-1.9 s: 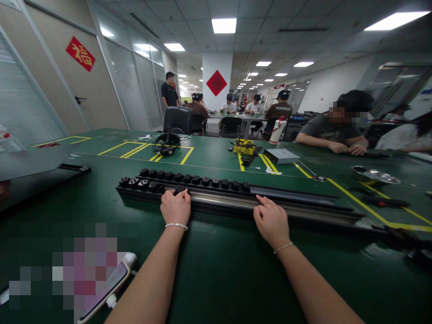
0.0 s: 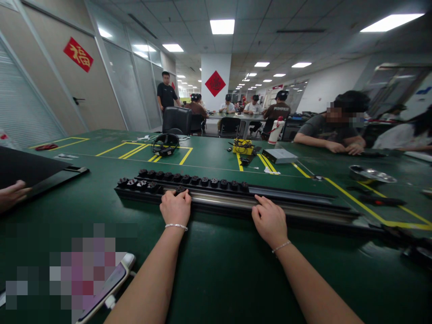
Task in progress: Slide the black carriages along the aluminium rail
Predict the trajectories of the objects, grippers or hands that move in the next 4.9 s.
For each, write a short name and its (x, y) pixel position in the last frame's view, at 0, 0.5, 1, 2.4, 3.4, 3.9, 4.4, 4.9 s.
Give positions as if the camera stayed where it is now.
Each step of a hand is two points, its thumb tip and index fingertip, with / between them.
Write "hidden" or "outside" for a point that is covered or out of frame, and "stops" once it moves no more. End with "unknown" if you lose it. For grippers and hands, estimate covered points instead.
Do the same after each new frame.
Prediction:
black carriage block: (180, 190) (181, 191) (182, 191) (183, 191) (185, 191) (186, 191) (186, 191) (190, 191)
left hand: (186, 194)/(186, 192) (187, 194)/(186, 193) (188, 195)/(188, 192) (191, 197)/(189, 191) (191, 197)/(192, 191) stops

